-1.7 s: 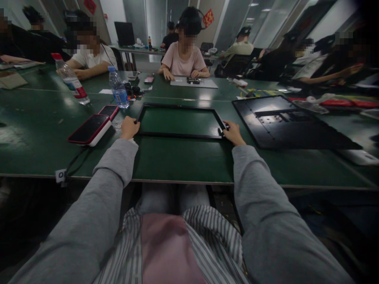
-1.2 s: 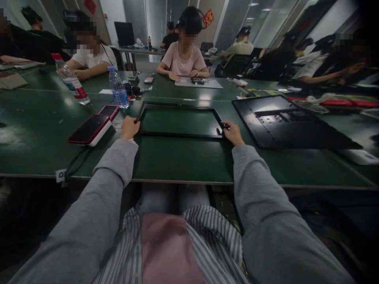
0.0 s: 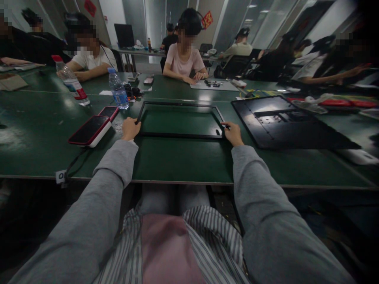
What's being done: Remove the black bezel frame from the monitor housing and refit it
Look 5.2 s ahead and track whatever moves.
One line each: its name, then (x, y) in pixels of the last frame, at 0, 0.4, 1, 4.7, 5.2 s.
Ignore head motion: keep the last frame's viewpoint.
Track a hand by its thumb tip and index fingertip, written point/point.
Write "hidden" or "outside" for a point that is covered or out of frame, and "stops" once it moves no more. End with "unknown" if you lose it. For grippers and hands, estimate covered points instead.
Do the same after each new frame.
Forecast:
black rectangular bezel frame: (181, 120) (181, 122) (183, 119) (190, 103) (190, 112)
left hand: (151, 123)/(150, 122) (151, 123)/(151, 121) (164, 124)/(159, 114) (171, 122)/(166, 119) (174, 128)/(169, 126)
right hand: (236, 130)/(232, 124) (236, 130)/(235, 123) (237, 128)/(238, 121) (241, 119)/(247, 110) (242, 128)/(246, 119)

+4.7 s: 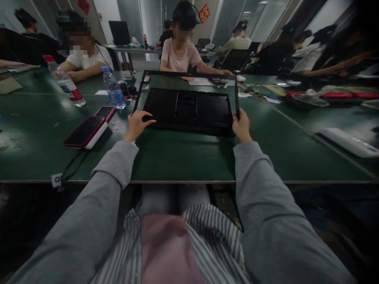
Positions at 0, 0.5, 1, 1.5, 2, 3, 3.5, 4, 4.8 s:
black rectangular bezel frame: (187, 101) (187, 110) (181, 112) stops
left hand: (168, 121)/(163, 118) (171, 127)/(166, 125) (157, 115)/(156, 122) (148, 119)/(145, 116) (148, 119)/(145, 116) (166, 116)/(159, 106) (186, 119)/(179, 108) (185, 122)/(183, 113) (184, 122)/(183, 114)
right hand: (240, 115)/(246, 106) (241, 124)/(245, 116) (237, 124)/(239, 115) (236, 123)/(238, 114) (236, 123)/(237, 114) (229, 113)/(235, 107) (189, 115)/(195, 108) (184, 119)/(190, 114) (189, 119)/(188, 118)

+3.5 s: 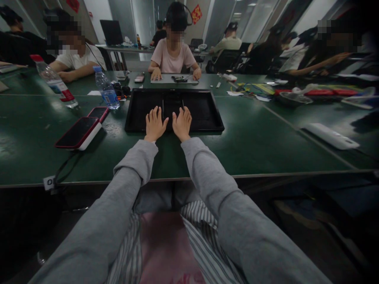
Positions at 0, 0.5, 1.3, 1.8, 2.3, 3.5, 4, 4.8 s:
black rectangular bezel frame: (174, 110) (174, 110) (174, 110) (174, 110) (172, 110) (175, 115) (176, 115) (248, 107)
black monitor housing: (174, 110) (174, 110) (174, 110) (174, 110) (174, 110) (175, 115) (176, 115) (247, 108)
left hand: (180, 118)/(173, 107) (179, 121)/(177, 112) (178, 121)/(177, 113) (176, 119)/(177, 116) (146, 116)/(140, 108) (139, 113)/(139, 118) (132, 110)/(136, 114) (136, 113)/(140, 116)
right hand: (183, 114)/(189, 107) (179, 118)/(184, 113) (183, 118)/(182, 117) (185, 119)/(181, 117) (226, 116)/(231, 110) (226, 119)/(230, 112) (229, 119)/(233, 111) (272, 129)/(288, 127)

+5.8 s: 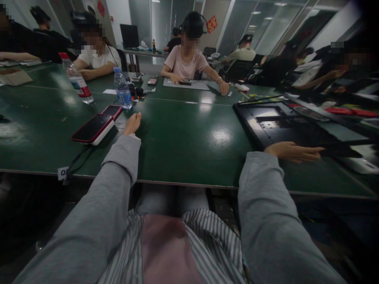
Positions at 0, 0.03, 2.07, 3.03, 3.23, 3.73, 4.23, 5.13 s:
black rectangular bezel frame: (297, 125) (297, 125) (189, 109) (194, 97) (189, 103) (185, 116) (184, 118) (184, 120)
left hand: (151, 113)/(153, 117) (151, 113)/(153, 117) (158, 112)/(157, 117) (157, 112)/(157, 113) (155, 113)/(155, 115) (155, 120)/(155, 120) stops

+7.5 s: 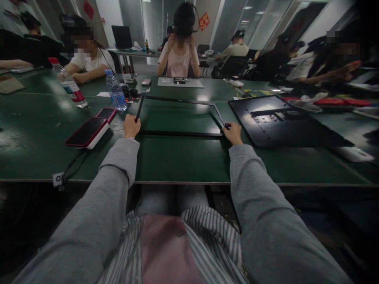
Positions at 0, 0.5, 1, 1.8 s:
black rectangular bezel frame: (179, 118) (181, 103) (185, 97) (179, 117)
left hand: (150, 120)/(150, 119) (147, 113)/(145, 107) unknown
right hand: (235, 128)/(236, 125) (237, 121)/(237, 124) (239, 119)/(237, 123) (233, 124)/(234, 128)

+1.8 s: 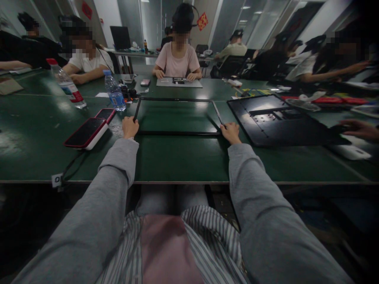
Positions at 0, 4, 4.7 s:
black rectangular bezel frame: (178, 117) (187, 95) (186, 106)
black monitor housing: (278, 120) (220, 112) (181, 113)
left hand: (147, 121)/(147, 120) (165, 123)/(160, 121) (167, 127)/(162, 123)
right hand: (231, 124)/(232, 128) (245, 125)/(255, 113) (244, 110)/(245, 109)

